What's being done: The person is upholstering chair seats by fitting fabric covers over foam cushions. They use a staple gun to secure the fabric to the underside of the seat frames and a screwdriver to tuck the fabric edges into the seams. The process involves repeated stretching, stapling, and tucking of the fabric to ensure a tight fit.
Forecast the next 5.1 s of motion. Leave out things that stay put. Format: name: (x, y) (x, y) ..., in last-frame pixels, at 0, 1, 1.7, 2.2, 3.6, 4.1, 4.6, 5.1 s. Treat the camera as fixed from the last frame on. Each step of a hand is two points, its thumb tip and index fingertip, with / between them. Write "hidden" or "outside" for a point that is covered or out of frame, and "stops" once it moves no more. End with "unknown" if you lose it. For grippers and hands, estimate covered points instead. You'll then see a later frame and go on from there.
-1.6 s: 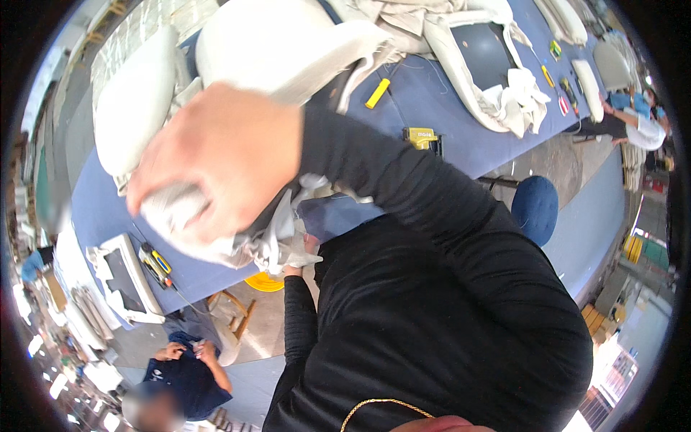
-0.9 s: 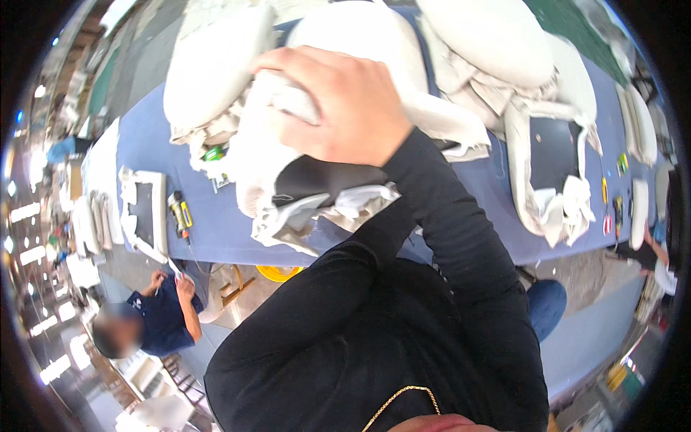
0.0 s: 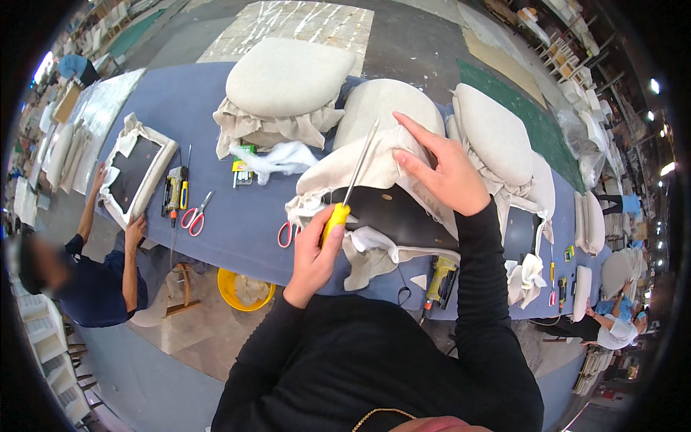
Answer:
beige chair seat with black underside: (383, 200) (376, 197) (369, 193) (368, 196) (375, 182) (358, 208) (394, 198) (426, 207)
yellow-handled screwdriver: (348, 197) (346, 193) (323, 202) (373, 217) (388, 203) (300, 214) (249, 250) (258, 214)
left hand: (345, 231)/(341, 214) (324, 223)/(320, 198) (298, 232)/(293, 205) (364, 239)/(363, 223) (366, 210)/(386, 209) (295, 218)/(328, 242) (266, 257)/(253, 257) (423, 188)/(434, 163)
right hand: (399, 159)/(399, 121) (411, 154)/(416, 118) (400, 167)/(402, 128) (400, 173)/(407, 134) (417, 142)/(418, 119) (401, 160)/(403, 127) (457, 139)/(453, 114) (459, 192)/(471, 151)

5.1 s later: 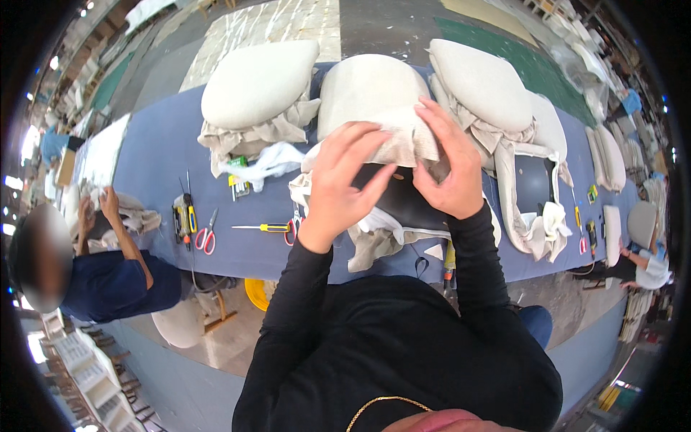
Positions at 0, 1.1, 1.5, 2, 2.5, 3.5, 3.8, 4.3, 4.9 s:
beige chair seat with black underside: (389, 184) (395, 175) (378, 156) (375, 172) (352, 173) (345, 168) (409, 181) (406, 179) (396, 207)
left hand: (383, 163)/(383, 135) (422, 203)/(424, 188) (413, 196)/(418, 182) (394, 200)/(378, 135) (302, 189)/(281, 157) (269, 123)/(271, 112) (408, 87)/(408, 74) (454, 120)/(441, 101) (403, 239)/(386, 192)
right hand: (424, 158)/(421, 110) (446, 196)/(444, 176) (422, 181)/(422, 161) (412, 203)/(404, 180) (424, 179)/(422, 159) (425, 228)/(428, 229) (447, 244)/(448, 245) (345, 252)/(337, 248) (424, 305)/(418, 291)

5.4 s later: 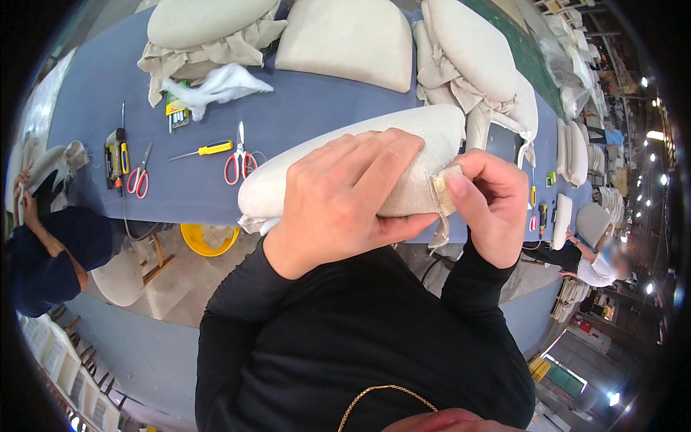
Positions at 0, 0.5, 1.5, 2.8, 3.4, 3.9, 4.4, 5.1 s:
beige chair seat with black underside: (367, 162) (367, 153) (317, 98) (336, 79) (342, 81) (318, 121) (326, 199) (346, 116)
yellow pneumatic staple gun: (418, 195) (418, 195) (418, 195) (369, 157) (380, 150) (424, 196) (410, 215) (410, 215)
small beige fabric scrap: (447, 189) (443, 186) (320, 179) (364, 198) (364, 198) hidden hidden hidden
left hand: (416, 193)/(416, 140) (428, 206)/(421, 140) (262, 70)/(256, 31) (295, 52)/(284, 26) (280, 63)/(282, 32) (260, 155)/(225, 105) (239, 271)/(231, 238) (267, 167)/(265, 167)
right hand: (445, 176)/(446, 188) (430, 173)/(457, 191) (336, 185)/(339, 186) (363, 144)/(369, 94) (366, 141)/(366, 96) (413, 199)/(427, 187) (402, 144)/(397, 122) (411, 125)/(441, 90)

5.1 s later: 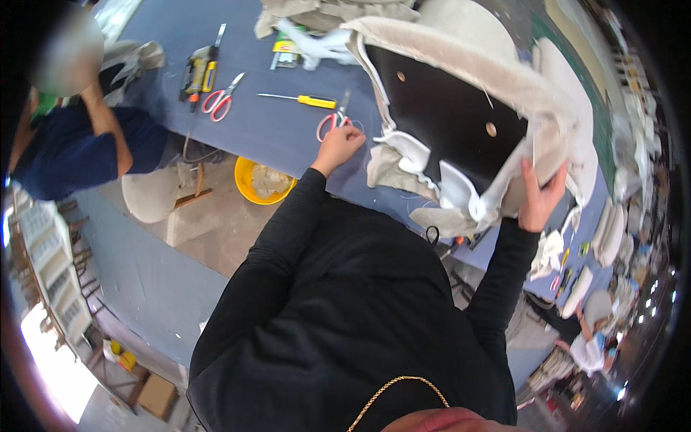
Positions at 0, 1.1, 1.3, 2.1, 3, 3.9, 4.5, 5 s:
beige chair seat with black underside: (459, 124) (450, 102) (447, 113) (407, 205) (407, 205) (407, 205) (474, 156) (466, 139)
yellow-handled screwdriver: (300, 99) (300, 99) (300, 99) (300, 99) (312, 79) (511, 100) (479, 77) (508, 156)
small wad of white batting: hidden (457, 230) (376, 202) (488, 191) (487, 138) (510, 120) (498, 108) (532, 199)
left hand: (364, 139)/(360, 138) (445, 233)/(443, 235) (366, 212)/(378, 196) (374, 84)/(377, 71) (323, 108)/(312, 83) (511, 121)/(500, 113) (501, 116)/(494, 105) (510, 195)/(513, 179)
right hand: (524, 160)/(551, 142) (517, 109)/(548, 98) (523, 160)/(550, 137) (487, 182)/(470, 171) (493, 140)/(478, 137) (542, 209)/(545, 190) (550, 193)/(567, 185) (559, 174)/(560, 179)

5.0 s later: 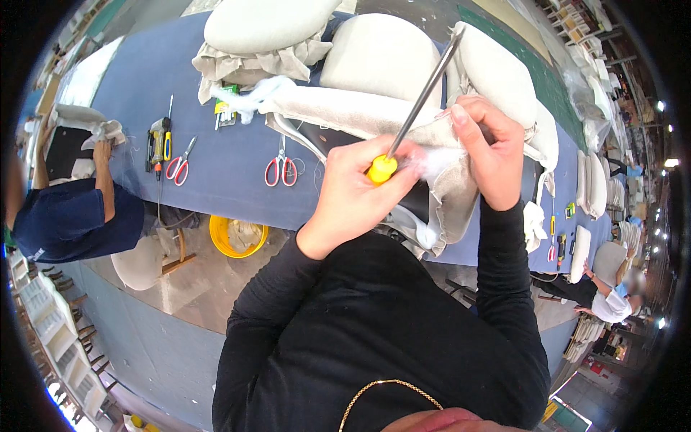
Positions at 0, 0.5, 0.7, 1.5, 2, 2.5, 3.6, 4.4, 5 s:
beige chair seat with black underside: (378, 140) (371, 143) (380, 143) (377, 147) (375, 147) (378, 146) (348, 209) (351, 210) (351, 196)
yellow-handled screwdriver: (402, 135) (407, 137) (387, 162) (376, 166) (370, 174) (371, 171) (334, 237) (321, 243) (335, 234)
small wad of white batting: (437, 164) (439, 152) (440, 147) (442, 126) (438, 126) (437, 135) hidden hidden hidden
left hand: (412, 169)/(409, 153) (405, 159)/(399, 152) (365, 180)/(373, 175) (367, 177)/(366, 171) (359, 184)/(358, 179) (362, 178)/(362, 174) (328, 235)/(331, 220) (313, 243)/(308, 234) (319, 235)/(316, 223)
right hand: (449, 125)/(456, 131) (445, 126)/(453, 123) (448, 118)/(455, 115) (452, 126)/(450, 118) (455, 112)/(445, 107) (453, 139)/(446, 121) (418, 242)/(416, 171) (418, 240)/(412, 175) (418, 236)/(412, 167)

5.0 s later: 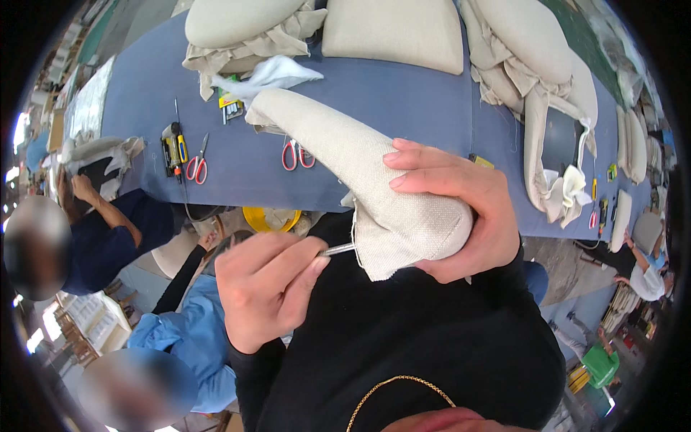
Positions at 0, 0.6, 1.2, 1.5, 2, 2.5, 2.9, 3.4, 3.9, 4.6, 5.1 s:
beige chair seat with black underside: (367, 178) (378, 172) (403, 210) (392, 238) (363, 259) (342, 272) (343, 279) (335, 283) (357, 266) (393, 182) (370, 221)
yellow-handled screwdriver: (330, 252) (339, 254) (387, 264) (395, 274) (388, 276) (360, 281) (365, 293) (358, 294) (338, 275) (297, 146) (414, 129)
beige chair seat with black underside: (394, 30) (394, 30) (394, 30) (381, 39) (372, 67) (335, 83) (287, 109) (221, 188) (168, 236) stops
left hand: (309, 261)/(304, 248) (359, 264)/(349, 192) (392, 266)/(364, 226) (404, 288)/(379, 252) (397, 289)/(373, 255) (374, 293)/(348, 260) (377, 300)/(352, 268) (373, 301)/(345, 273) (364, 282)/(327, 252) (339, 182)/(319, 125) (422, 185)/(407, 161)
right hand: (421, 254)/(403, 180) (453, 241)/(431, 185) (450, 54)/(457, 61) (443, 37)/(437, 45) outside/(466, 1) outside outside (287, 29)/(242, 14) (142, 130)/(99, 112) (429, 217)/(452, 155) (586, 149)/(543, 60)

